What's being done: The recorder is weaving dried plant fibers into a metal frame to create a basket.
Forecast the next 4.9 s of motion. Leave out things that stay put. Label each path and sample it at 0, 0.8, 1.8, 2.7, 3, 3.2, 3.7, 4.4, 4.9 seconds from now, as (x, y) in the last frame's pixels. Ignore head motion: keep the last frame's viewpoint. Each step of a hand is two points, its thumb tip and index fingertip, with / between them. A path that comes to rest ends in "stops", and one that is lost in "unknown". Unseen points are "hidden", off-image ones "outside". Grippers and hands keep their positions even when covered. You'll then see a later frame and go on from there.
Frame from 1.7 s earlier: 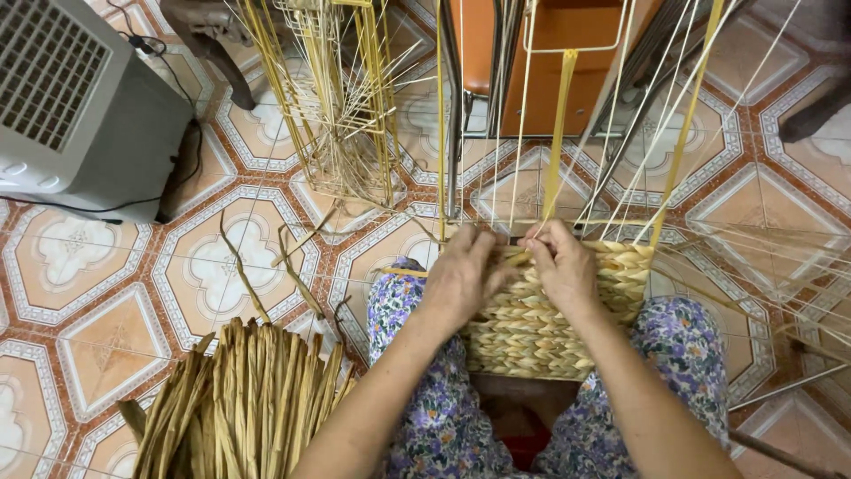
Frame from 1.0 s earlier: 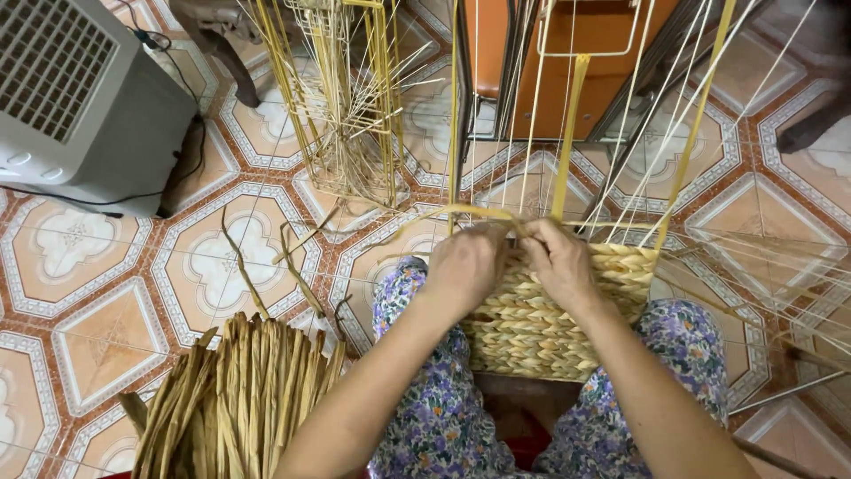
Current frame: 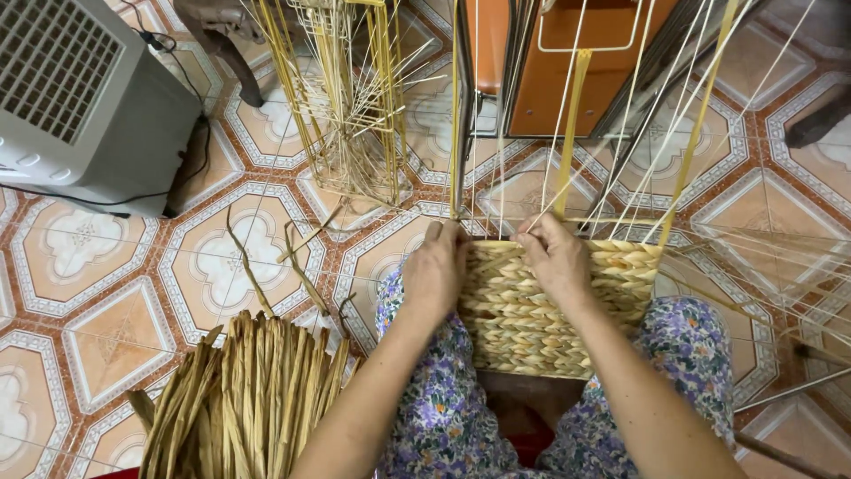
partly woven basket on metal frame: (558, 301) (549, 296) (550, 287) stops
short dried fiber strand: (485, 243) (477, 201) (473, 238) (452, 242) stops
long dried fiber strand: hidden hidden hidden hidden hidden hidden hidden (280, 394) (165, 369)
left hand: (469, 246)/(461, 238) (502, 238)/(490, 230) (462, 241)/(451, 217) (355, 446)/(355, 443) (352, 423)/(351, 421) (348, 403)/(348, 402) (340, 377)/(338, 379) (299, 349)/(292, 344) (81, 293)/(129, 285)
right hand: (522, 235)/(522, 233) (509, 233)/(504, 227) (499, 235)/(500, 228) (514, 226)/(517, 221) stops

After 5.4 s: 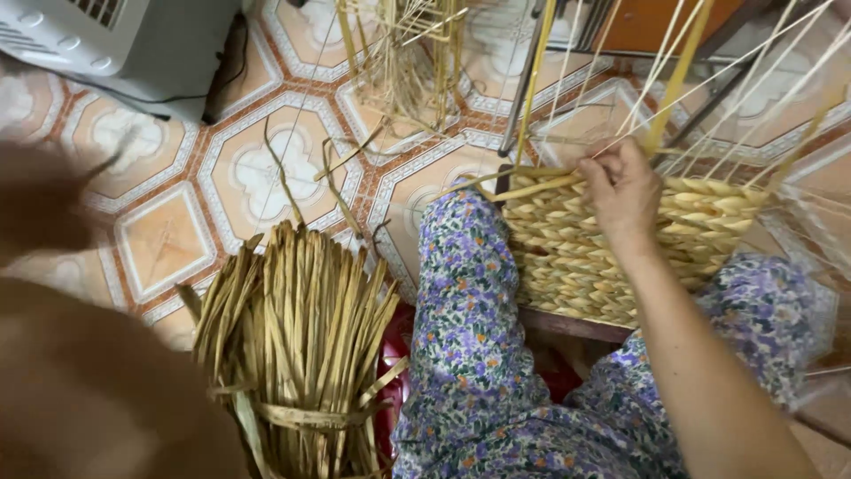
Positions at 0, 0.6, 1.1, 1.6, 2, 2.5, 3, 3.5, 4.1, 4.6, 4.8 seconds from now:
partly woven basket on metal frame: (614, 242) (609, 230) (608, 234) (599, 228) (601, 224) (599, 228) (611, 219) (605, 220) stops
long dried fiber strand: (309, 228) (409, 187) (403, 178) (390, 186) (437, 186) (392, 212) (403, 216) (387, 224) (379, 206) (415, 93) (399, 74)
left hand: (422, 225)/(432, 171) (552, 160)/(551, 150) (555, 165)/(551, 157) (525, 178)/(525, 158) (484, 135)/(470, 131) (538, 145)/(536, 141) (508, 120)/(533, 115) (515, 150)/(496, 89) (504, 181)/(500, 148) (511, 138)/(510, 132) (535, 131)/(539, 104)
right hand: (583, 162)/(592, 157) (583, 183)/(588, 180) (569, 185)/(577, 183) (573, 139)/(577, 139) (534, 162)/(538, 156) (557, 151)/(562, 144) (549, 144)/(543, 138) (542, 153)/(536, 142) (543, 152)/(544, 138) (544, 146)/(547, 139) (550, 145)/(549, 138)

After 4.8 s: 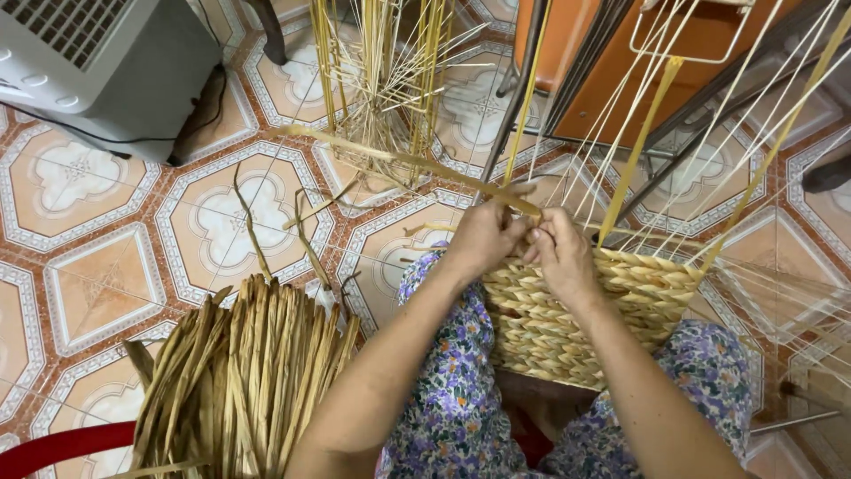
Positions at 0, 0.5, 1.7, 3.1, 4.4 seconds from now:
long dried fiber strand: (406, 160) (394, 142) (472, 227) (498, 184) (416, 206)
left hand: (526, 221)/(529, 197) (493, 209)/(506, 218) (478, 239)/(468, 227) (481, 212)/(490, 218) (427, 242)/(442, 252)
right hand: (537, 231)/(536, 225) (535, 226)/(533, 223) (496, 242)/(497, 228) (509, 261)/(501, 241) (475, 219)/(467, 213)

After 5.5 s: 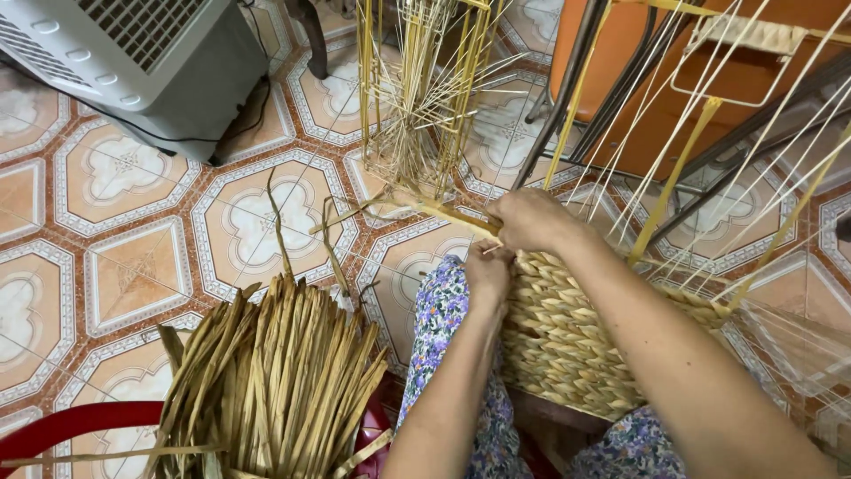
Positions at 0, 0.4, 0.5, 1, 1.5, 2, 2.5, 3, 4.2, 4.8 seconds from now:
long dried fiber strand: (439, 210) (487, 226) (486, 223) (496, 200) (486, 207) (478, 206) (483, 207) (458, 216) (531, 332) (533, 332)
left hand: (507, 243)/(500, 241) (520, 247)/(523, 246) (525, 252)/(528, 251) (529, 248)/(535, 243) (522, 224)/(536, 242) (524, 233)/(534, 234) (526, 225)/(537, 245) (524, 230)/(529, 231) (543, 240)/(538, 234) (549, 246)/(561, 237)
right hand: (506, 243)/(499, 227) (544, 232)/(536, 225) (556, 239)/(550, 229) (565, 250)/(557, 234) (534, 251)/(530, 238) (531, 254)/(532, 246) (564, 276)/(595, 257) (619, 419)/(624, 399) (563, 255)/(554, 230) (565, 262)/(583, 247)

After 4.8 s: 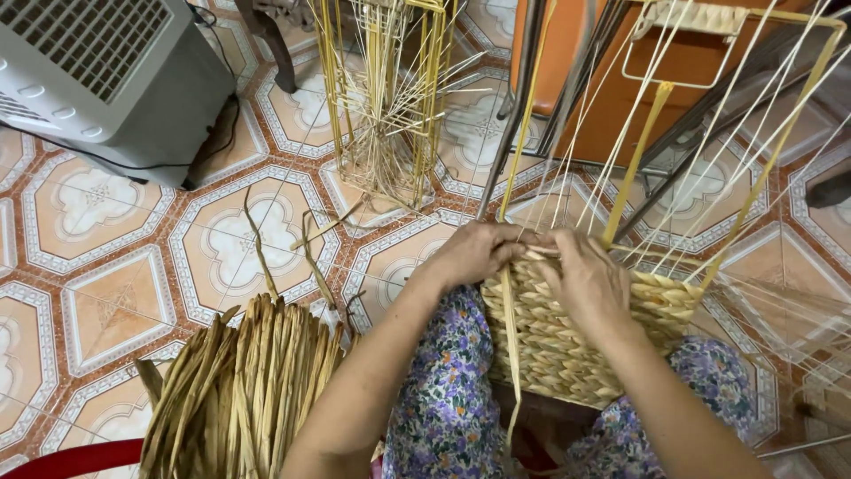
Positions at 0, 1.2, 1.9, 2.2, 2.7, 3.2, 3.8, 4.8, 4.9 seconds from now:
long dried fiber strand: (512, 339) (541, 330) (557, 327) (560, 325) (587, 310) (614, 294) hidden (581, 281) (577, 287)
left hand: (520, 251)/(532, 241) (536, 248)/(531, 251) (539, 251)/(548, 248) (536, 258)/(535, 237) (550, 270)/(549, 263) (548, 256)/(552, 246) (562, 265)/(565, 262) (442, 303)/(442, 283) (370, 326)/(373, 313)
right hand: (539, 265)/(555, 248) (558, 268)/(544, 261) (649, 311)/(651, 311) (607, 312)/(629, 285) (584, 280)/(585, 270) (588, 249)/(578, 244) (574, 282)/(586, 274) (608, 291)/(601, 280) (613, 294)/(604, 280)

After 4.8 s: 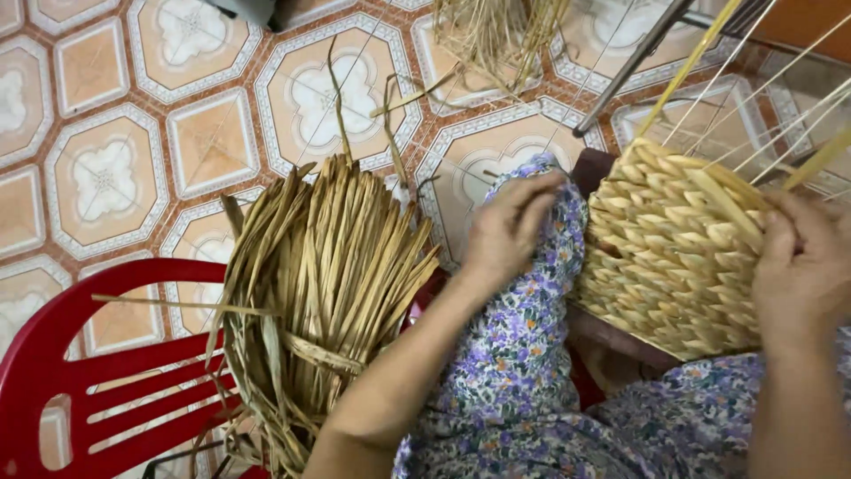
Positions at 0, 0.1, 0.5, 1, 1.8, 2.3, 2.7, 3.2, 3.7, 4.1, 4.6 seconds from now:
partly woven basket on metal frame: (705, 246) (696, 251) (712, 247) (712, 247) (686, 268) (670, 272) stops
long dried fiber strand: (729, 206) (721, 212) (747, 225) (747, 225) (747, 225) hidden hidden hidden hidden hidden hidden
long dried fiber strand: hidden hidden (343, 292) (496, 273) (721, 294) outside outside outside (814, 208) outside (802, 216)
left hand: (540, 200)/(545, 175) (449, 211)/(454, 198) (373, 266)/(361, 267) (462, 292)/(473, 288) (656, 200)/(670, 181) (706, 189)/(709, 180) (697, 186)/(699, 178) (701, 172)/(714, 167) (719, 193)/(731, 181) (710, 178)/(707, 181) (729, 189)/(744, 176)
right hand: (771, 225)/(767, 209) (778, 230)/(773, 209) (777, 265)/(773, 252) (572, 270)/(571, 236) outside (730, 199)/(737, 195) (691, 198)/(706, 197) (698, 241)/(725, 227) outside (749, 178)/(761, 155) outside/(836, 210)

